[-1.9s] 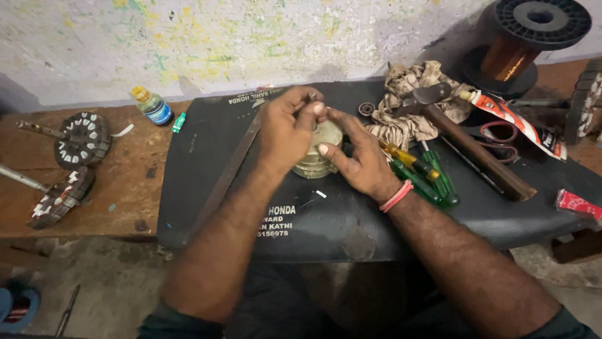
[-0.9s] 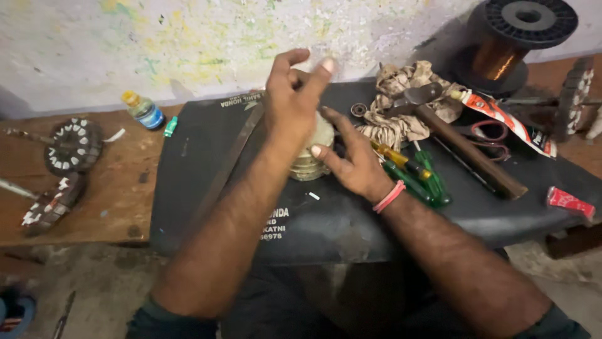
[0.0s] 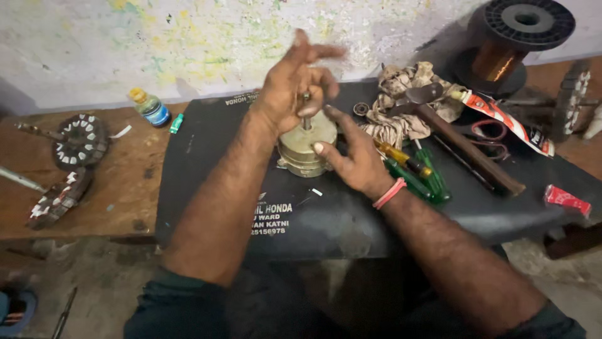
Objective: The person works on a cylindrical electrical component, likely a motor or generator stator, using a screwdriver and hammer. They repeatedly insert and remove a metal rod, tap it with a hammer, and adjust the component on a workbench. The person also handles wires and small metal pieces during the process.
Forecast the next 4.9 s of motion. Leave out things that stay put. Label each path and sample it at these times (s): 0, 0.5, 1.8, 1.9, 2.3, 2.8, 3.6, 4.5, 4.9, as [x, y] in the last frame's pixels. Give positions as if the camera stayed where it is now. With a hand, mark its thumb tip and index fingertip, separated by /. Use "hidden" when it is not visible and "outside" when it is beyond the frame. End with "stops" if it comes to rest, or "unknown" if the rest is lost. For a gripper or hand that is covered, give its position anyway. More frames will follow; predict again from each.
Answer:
cylindrical metal motor with shaft: [307, 144] [307, 139] [296, 127] [296, 127] [296, 127] [294, 127] [288, 125] [280, 121] [281, 123]
slim green-handled screwdriver: [389, 165] [386, 164] [322, 106] [320, 107] [320, 109] [318, 111] [310, 112] [307, 111] [305, 111]
left hand: [293, 38]/[339, 59] [318, 177]/[291, 104] [326, 131]/[327, 122] [326, 136]/[326, 128] [329, 136]/[325, 129] [328, 137]/[326, 128] [327, 132]/[318, 129] [317, 130]/[320, 123] [323, 130]/[317, 127]
right hand: [313, 148]/[324, 109] [402, 191]/[400, 164] [333, 95]/[319, 75] [329, 100]/[315, 78] [329, 100]/[315, 80] [324, 102]/[314, 85] [294, 57]/[286, 83] [311, 26]/[314, 65] [298, 51]/[303, 69]

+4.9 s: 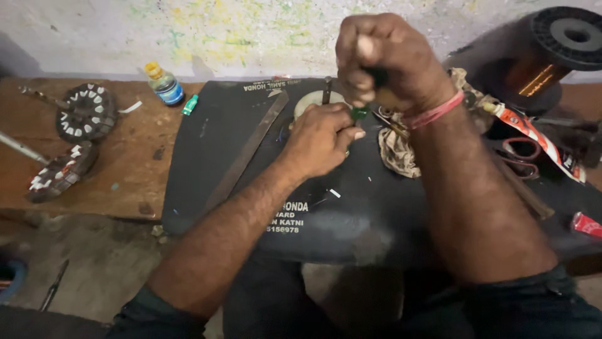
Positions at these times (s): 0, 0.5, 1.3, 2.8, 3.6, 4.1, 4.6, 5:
cylindrical metal motor with shaft: [321, 121] [321, 113] [329, 129] [320, 133] [327, 133] stops
slim green-handled screwdriver: [359, 112] [357, 108] hidden [377, 158] [379, 162] stops
left hand: [358, 132]/[351, 127] [357, 131]/[354, 128] [322, 86]/[292, 45] [343, 42]/[360, 60] [342, 95]/[320, 93] [322, 100]/[337, 83] [341, 102]/[316, 85] [334, 96]/[330, 87]
right hand: [360, 45]/[357, 65] [334, 48]/[362, 53] [389, 83]/[400, 80] [343, 134]/[347, 125] stops

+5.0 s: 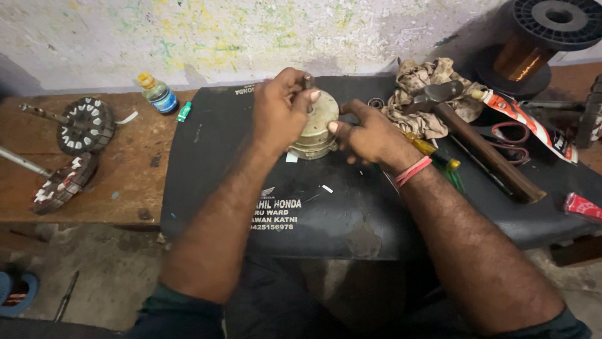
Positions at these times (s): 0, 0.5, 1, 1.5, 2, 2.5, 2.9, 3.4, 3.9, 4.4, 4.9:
cylindrical metal motor with shaft: [313, 126] [314, 126] [316, 121] [310, 121] [310, 121] [311, 120] [310, 121] [307, 121] [303, 114] stops
slim green-handled screwdriver: [368, 153] [370, 152] [374, 152] [396, 153] [350, 96] [342, 100] [340, 102] [333, 101] [324, 94] [325, 99] [332, 98]
left hand: [317, 88]/[313, 80] [315, 90]/[322, 79] [319, 145]/[314, 68] [331, 116]/[290, 69] [333, 118]/[339, 104] [335, 127]/[338, 117] [335, 126]/[339, 116] [337, 128]/[336, 118] [336, 125]/[332, 118] [331, 124]/[333, 117] [338, 127]/[335, 118]
right hand: [331, 125]/[338, 115] [333, 125]/[340, 115] [334, 122]/[341, 111] [380, 124]/[376, 103] [353, 57]/[364, 26] [344, 74]/[355, 44] [339, 73]/[355, 50] [329, 81]/[346, 50] [303, 24]/[326, 62] [301, 27]/[327, 53] [318, 66]/[329, 47]

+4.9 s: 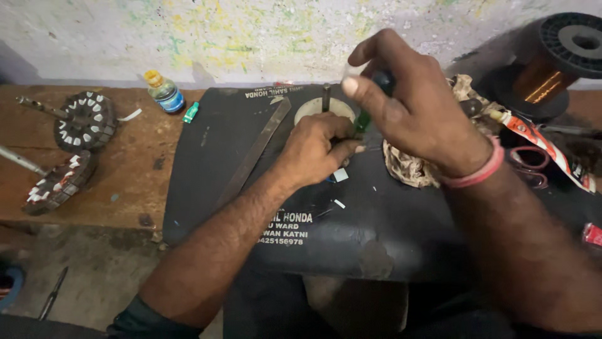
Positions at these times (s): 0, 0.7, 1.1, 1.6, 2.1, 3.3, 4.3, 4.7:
cylindrical metal motor with shaft: [324, 130] [326, 132] [324, 130] [329, 134] [308, 143] [324, 143] [330, 140] [329, 139]
slim green-handled screwdriver: [363, 121] [362, 121] [439, 131] [395, 174] [410, 161] [440, 157] [389, 191] [385, 185]
left hand: [360, 147]/[358, 137] [362, 149]/[359, 140] [315, 104]/[303, 79] [350, 120]/[336, 110] [294, 122]/[284, 112] [305, 159]/[304, 116] [355, 156]/[340, 114] [354, 155]/[339, 112]
right hand: [351, 88]/[363, 67] [359, 112]/[355, 77] [449, 140]/[486, 128] [400, 194]/[401, 182] [416, 179]/[414, 169] [436, 176]/[439, 163] [390, 213]/[400, 194] [384, 210]/[395, 190]

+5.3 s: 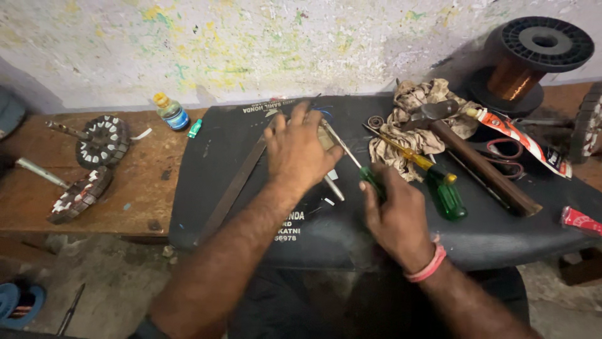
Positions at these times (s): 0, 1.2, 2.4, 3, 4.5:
cylindrical metal motor with shaft: [313, 145] [307, 143] [313, 145] [307, 141] [301, 135]
slim green-handled screwdriver: [364, 171] [361, 167] [363, 166] [407, 190] hidden
left hand: [340, 150]/[319, 115] [338, 150]/[317, 113] [340, 147]/[318, 112] [328, 134]/[307, 105] [331, 120]/[303, 104]
right hand: [363, 183]/[371, 167] [355, 174]/[377, 180] [360, 166]/[369, 186] [337, 172]/[345, 154] [328, 143]/[328, 157]

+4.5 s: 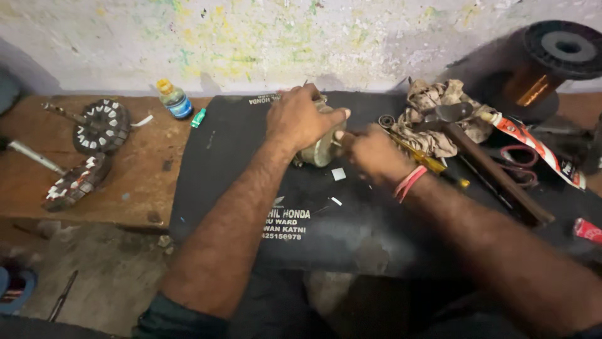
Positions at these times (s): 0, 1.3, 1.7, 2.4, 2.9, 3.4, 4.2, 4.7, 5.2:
cylindrical metal motor with shaft: [314, 134] [317, 144] stops
slim green-handled screwdriver: hidden [386, 161] [398, 167] [375, 165] stops
left hand: [346, 120]/[318, 102] [339, 144]/[320, 110] [340, 150]/[320, 111] [346, 144]/[319, 112] [346, 144]/[321, 114] [346, 144]/[322, 115] [345, 142]/[322, 114] [344, 142]/[323, 117] [344, 142]/[323, 119]
right hand: [341, 143]/[339, 158] [379, 176]/[389, 160] [410, 179]/[408, 166] [381, 182]/[381, 163] [384, 173]/[384, 157] [377, 178]/[388, 161] [369, 170]/[391, 169] stops

